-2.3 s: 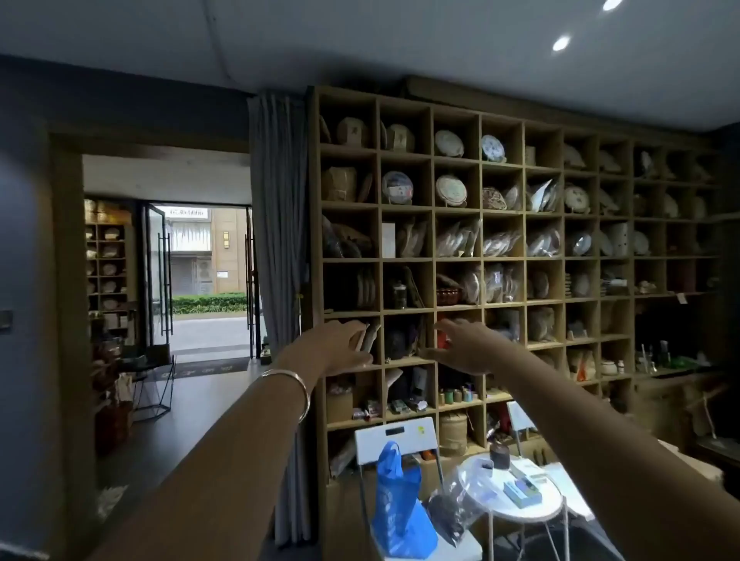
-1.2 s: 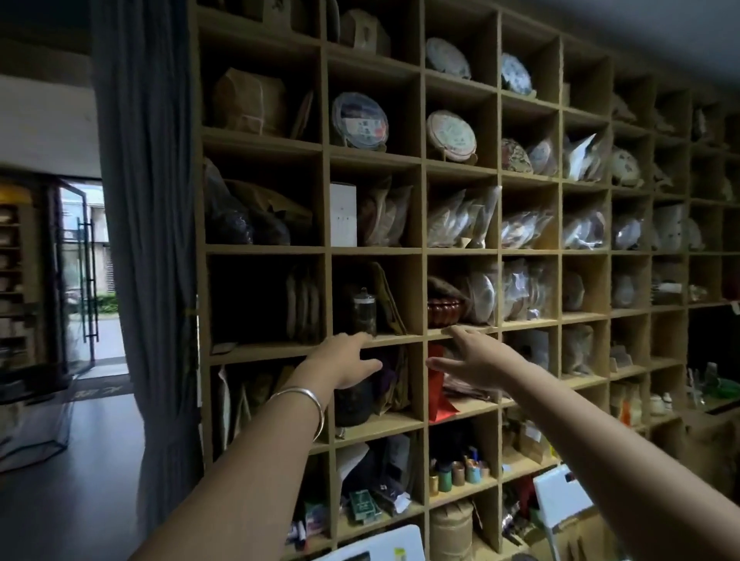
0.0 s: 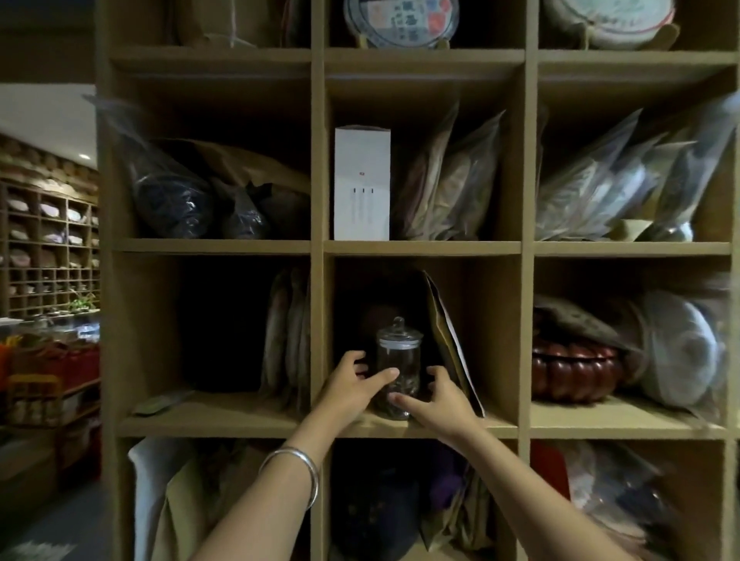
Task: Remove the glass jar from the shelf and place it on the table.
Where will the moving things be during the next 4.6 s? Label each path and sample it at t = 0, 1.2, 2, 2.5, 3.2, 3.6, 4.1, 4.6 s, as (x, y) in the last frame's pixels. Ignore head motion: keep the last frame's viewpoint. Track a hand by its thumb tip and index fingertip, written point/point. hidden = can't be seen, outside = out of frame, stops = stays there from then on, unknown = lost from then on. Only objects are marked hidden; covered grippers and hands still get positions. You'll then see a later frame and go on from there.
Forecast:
clear glass jar: (399, 376) (392, 382) outside hidden hidden hidden hidden hidden
glass jar lid with knob: (399, 333) (392, 322) outside hidden hidden hidden hidden hidden
left hand: (395, 371)/(365, 355) (409, 361)/(381, 338) outside unknown
right hand: (389, 394)/(423, 366) (373, 401)/(408, 363) outside unknown

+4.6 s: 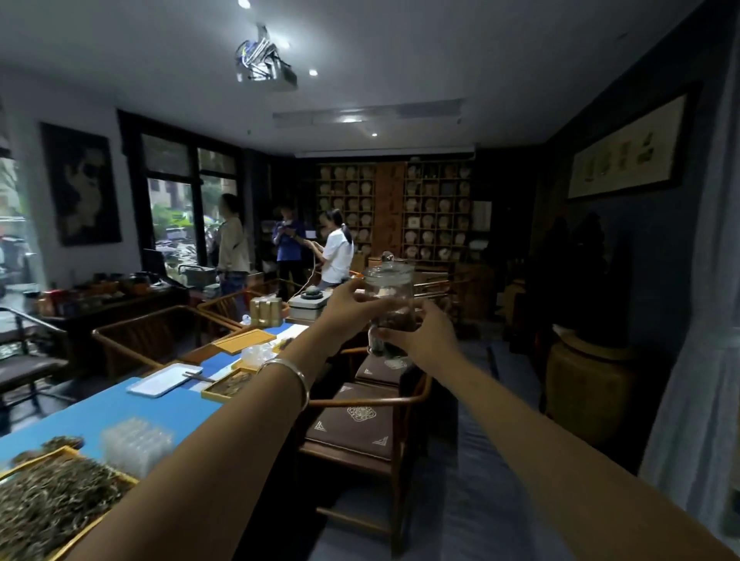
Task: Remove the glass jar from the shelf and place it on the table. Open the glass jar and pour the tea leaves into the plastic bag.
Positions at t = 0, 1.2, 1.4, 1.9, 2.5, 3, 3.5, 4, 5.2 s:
clear glass jar: (390, 308) (236, 286) (203, 291) (159, 323) (180, 386) (184, 392) stops
glass jar lid with knob: (390, 267) (231, 266) (198, 273) (150, 311) (176, 384) (183, 391) (180, 388) (181, 389) (181, 376)
left hand: (399, 305)/(391, 294) (241, 281)/(225, 272) (209, 288)/(191, 280) (168, 320)/(145, 318) (189, 383)/(170, 380) (194, 392)/(173, 390) (186, 392)/(174, 389) (188, 393)/(174, 388) (195, 396)/(177, 392)
right hand: (371, 333)/(397, 306) (232, 296)/(238, 284) (202, 301)/(205, 288) (161, 332)/(158, 321) (181, 396)/(174, 384) (197, 403)/(185, 394) (173, 394)/(171, 383) (175, 392)/(174, 384) (173, 370)/(170, 378)

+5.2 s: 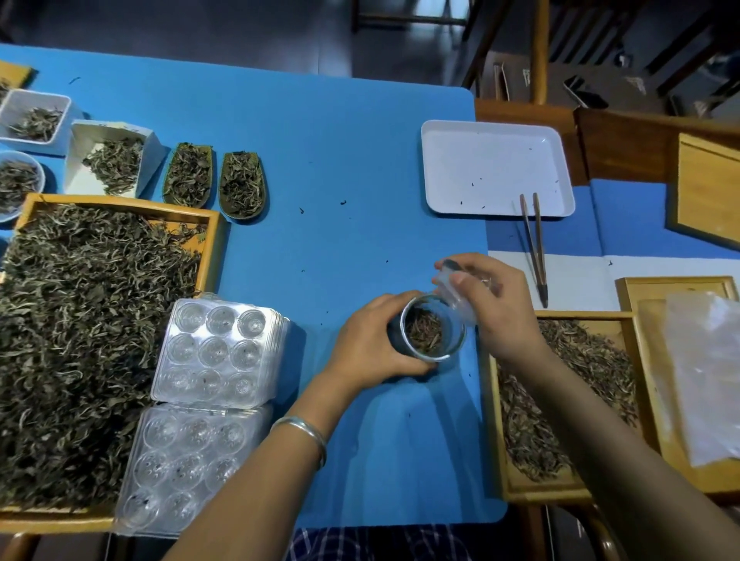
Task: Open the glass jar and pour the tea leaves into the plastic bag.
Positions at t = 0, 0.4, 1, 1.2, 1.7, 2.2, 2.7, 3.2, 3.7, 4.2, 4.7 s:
translucent plastic bag: (705, 376) (705, 376) (705, 376) (705, 376) (705, 376) (739, 377) (681, 377) (720, 341) (515, 359) (401, 392) (413, 403)
left hand: (434, 363)/(428, 297) (436, 363)/(428, 297) (394, 363)/(401, 302) (393, 311)/(401, 263) (708, 319)/(733, 278) outside (693, 376)/(695, 336) outside (521, 351)/(461, 254) (382, 366)/(374, 374) (379, 409)/(389, 397)
right hand: (450, 269)/(438, 265) (468, 268)/(447, 282) (477, 275)/(479, 264) (520, 311)/(524, 284) outside outside (699, 401)/(731, 373) (722, 378)/outside (526, 419)/(551, 373) (430, 453)/(439, 397) (477, 415)/(476, 387)

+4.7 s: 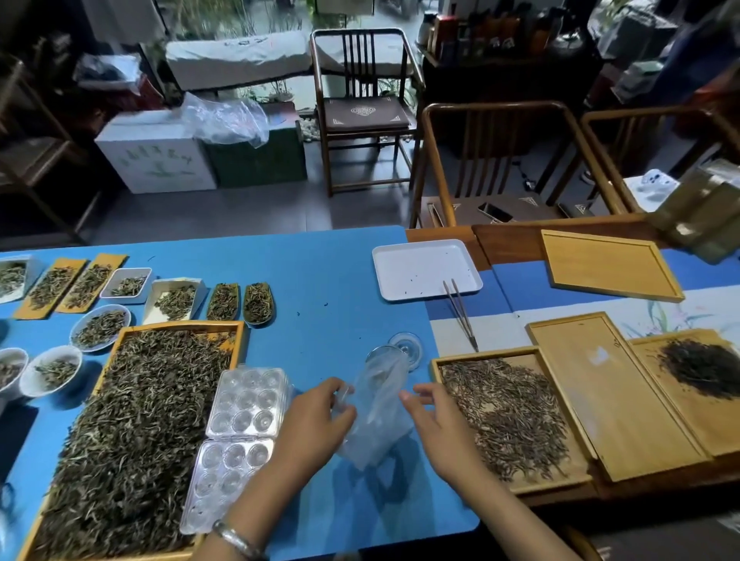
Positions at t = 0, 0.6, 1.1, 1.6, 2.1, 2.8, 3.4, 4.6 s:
clear glass jar: (383, 370) (383, 370) (383, 370) (383, 370) (387, 370) (400, 413) (398, 443) (394, 456)
translucent plastic bag: (375, 408) (353, 419) (363, 425) (353, 415) (346, 413) (344, 420) (352, 439) (337, 433)
left hand: (350, 407)/(354, 398) (332, 401)/(312, 391) (370, 463)/(366, 384) (345, 433)/(341, 389) (355, 437)/(337, 390) (380, 443)/(365, 397) (390, 472)/(380, 414) (366, 475)/(362, 425)
right hand: (401, 392)/(410, 388) (383, 423)/(379, 415) (375, 427)/(365, 415) (421, 396)/(424, 388) (373, 393)/(385, 350) (398, 443)/(388, 388) (397, 477)/(382, 418) (405, 486)/(400, 425)

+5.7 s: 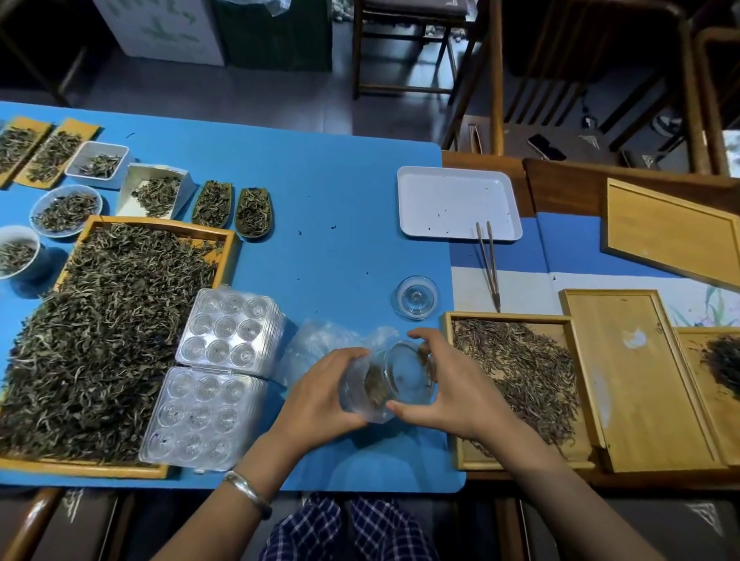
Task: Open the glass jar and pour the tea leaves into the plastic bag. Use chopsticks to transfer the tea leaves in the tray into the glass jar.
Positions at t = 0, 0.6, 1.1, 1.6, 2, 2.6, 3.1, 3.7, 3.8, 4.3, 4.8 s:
clear glass jar: (397, 377) (387, 376) (401, 374) (406, 375) (404, 383) (401, 394) (398, 422) (417, 385) stops
translucent plastic bag: (333, 362) (329, 360) (335, 361) (335, 359) (334, 357) (332, 355) (337, 357) (346, 349) (346, 349) (340, 349) (314, 343)
left hand: (384, 417)/(367, 353) (379, 412)/(367, 352) (379, 415)/(367, 351) (378, 412)/(364, 346) (373, 407)/(364, 345) (367, 408)/(366, 349) (366, 403)/(363, 359) (351, 366)/(348, 339) (346, 361)/(345, 337) (334, 353)/(331, 338) (298, 337)/(284, 329)
right hand: (388, 407)/(405, 332) (371, 406)/(393, 335) (408, 393)/(425, 348) (415, 393)/(431, 343) (418, 410)/(436, 358) (413, 437)/(427, 393) (391, 475)/(400, 415) (385, 418)/(415, 372) (387, 407)/(420, 365) (402, 415)/(428, 374) (327, 399)/(350, 351)

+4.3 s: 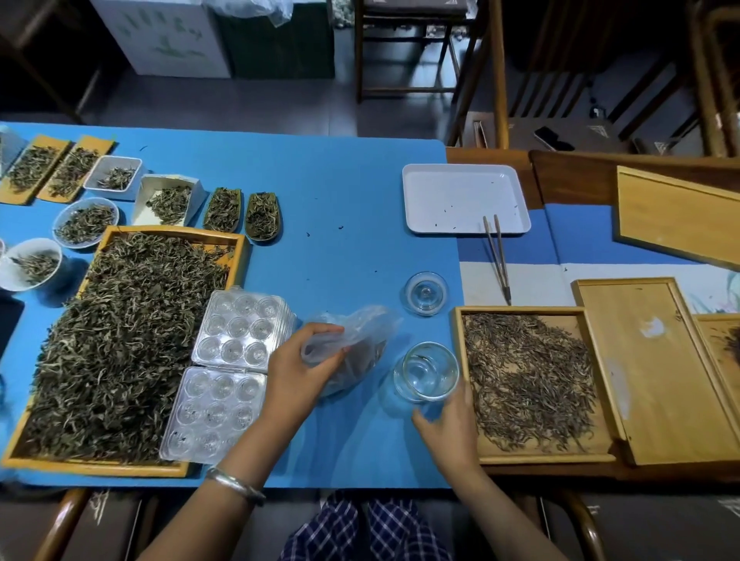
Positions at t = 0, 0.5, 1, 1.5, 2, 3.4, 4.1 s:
translucent plastic bag: (350, 346) (320, 342) (291, 312) (428, 281) (711, 368) (693, 334) (691, 345)
left hand: (344, 350)/(341, 334) (308, 333)/(294, 326) (286, 320)/(258, 258) (421, 363)/(411, 303) (712, 413)/(694, 340) (529, 346)/(525, 332) (472, 390)/(463, 383)
right hand: (414, 411)/(440, 370) (339, 395)/(361, 348) (290, 352)/(314, 315) (398, 337)/(442, 294) (724, 429)/(722, 397) (666, 387)/(665, 384) (603, 388)/(611, 380)

